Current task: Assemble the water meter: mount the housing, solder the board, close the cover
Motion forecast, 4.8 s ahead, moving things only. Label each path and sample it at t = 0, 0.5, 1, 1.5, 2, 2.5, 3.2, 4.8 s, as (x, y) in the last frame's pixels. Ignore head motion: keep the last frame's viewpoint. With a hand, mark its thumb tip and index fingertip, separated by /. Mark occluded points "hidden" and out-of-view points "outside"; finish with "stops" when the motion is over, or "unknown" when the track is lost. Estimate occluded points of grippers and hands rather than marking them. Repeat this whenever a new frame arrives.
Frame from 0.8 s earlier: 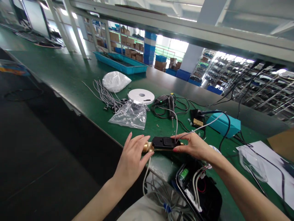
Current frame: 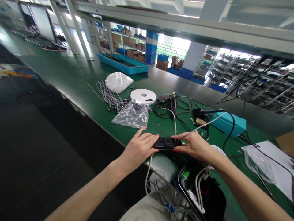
brass meter pipe body: (165, 148) (171, 149) (175, 147) (174, 145) (172, 144) (173, 144) (173, 145) hidden
black plastic mounting plate: (167, 143) (167, 144) (168, 143) (169, 142) (168, 143) (169, 143) (169, 143) (160, 146)
left hand: (158, 151)/(160, 138) (165, 149)/(166, 140) (165, 147)/(166, 139) (165, 147)/(167, 140) (166, 148)/(168, 141) (166, 149)/(167, 141) (166, 149)/(168, 142) (166, 149)/(167, 144)
right hand: (175, 150)/(171, 140) (174, 151)/(171, 141) (175, 150)/(171, 140) (186, 127)/(183, 127) (162, 127)/(161, 127) (171, 120)/(169, 119) (182, 135)/(177, 133) (164, 143)/(162, 145)

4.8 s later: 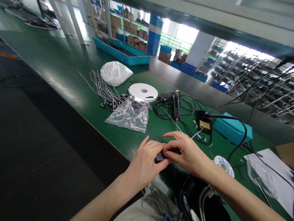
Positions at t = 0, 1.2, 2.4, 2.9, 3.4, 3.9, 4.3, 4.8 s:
black plastic mounting plate: (162, 156) (170, 153) stops
black electric screwdriver: (176, 106) hidden (241, 106) (227, 103) (269, 111) (268, 114) (253, 114) (222, 95)

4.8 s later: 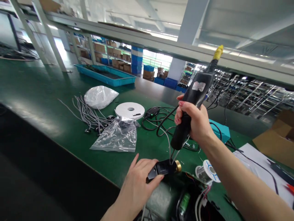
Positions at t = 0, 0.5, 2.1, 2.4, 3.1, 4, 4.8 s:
brass meter pipe body: (169, 169) (168, 168) hidden (167, 179) (153, 180) (188, 201) (167, 194)
black plastic mounting plate: (162, 168) (162, 168) hidden (170, 171) (158, 172) (202, 191) (173, 179)
black electric screwdriver: (192, 107) (165, 115) (164, 118) stops
right hand: (178, 104)/(177, 100) (159, 105)/(159, 105) (222, 212)/(217, 212) (223, 212)/(213, 211) (161, 178)/(163, 167) (202, 201)/(200, 186) (221, 199)/(210, 179)

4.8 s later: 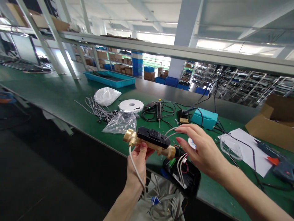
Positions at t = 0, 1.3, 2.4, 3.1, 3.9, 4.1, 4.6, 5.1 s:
brass meter pipe body: (149, 144) (154, 153) (176, 164) (172, 153) (177, 164) (180, 169) (180, 172) (153, 156)
black plastic mounting plate: (154, 137) (163, 152) hidden (181, 160) hidden hidden hidden (159, 144)
black meter housing with blue button: (181, 173) hidden (202, 160) (196, 156) (195, 158) (193, 156) (186, 158) (174, 153)
left hand: (146, 142)/(147, 142) (153, 148)/(155, 142) (176, 167)/(174, 168) (172, 157)/(172, 155) (171, 165)/(171, 158) (170, 165)/(171, 158) (168, 161)/(169, 158) (153, 154)/(155, 147)

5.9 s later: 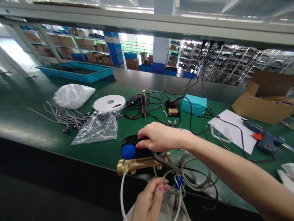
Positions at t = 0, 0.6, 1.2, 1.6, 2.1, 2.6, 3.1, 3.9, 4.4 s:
brass meter pipe body: (143, 163) (141, 158) (151, 157) (145, 160) (145, 160) (145, 160) (144, 164) (137, 150) (135, 151)
black meter housing with blue button: (140, 147) (141, 141) (150, 137) (148, 147) (148, 147) (147, 144) (140, 146) (135, 131) (136, 131)
right hand: (138, 147)/(145, 147) (169, 139)/(163, 139) (166, 130)/(167, 130) (180, 112)/(175, 110) (195, 91)/(184, 93) (220, 113)/(214, 109) (183, 150)/(180, 143) (158, 142)/(156, 141) (156, 141)/(152, 144)

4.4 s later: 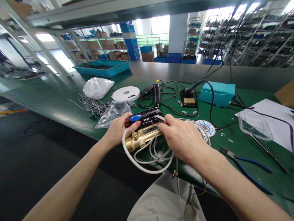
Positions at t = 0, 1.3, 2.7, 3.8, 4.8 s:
brass meter pipe body: (145, 138) (145, 138) (144, 139) (143, 142) (142, 144)
black meter housing with blue button: (147, 117) (142, 119) (140, 119) (140, 121) (137, 124)
right hand: (167, 129)/(163, 131) (153, 119)/(154, 121) (151, 120)/(154, 123) (155, 125)/(154, 128) (153, 124)/(150, 120)

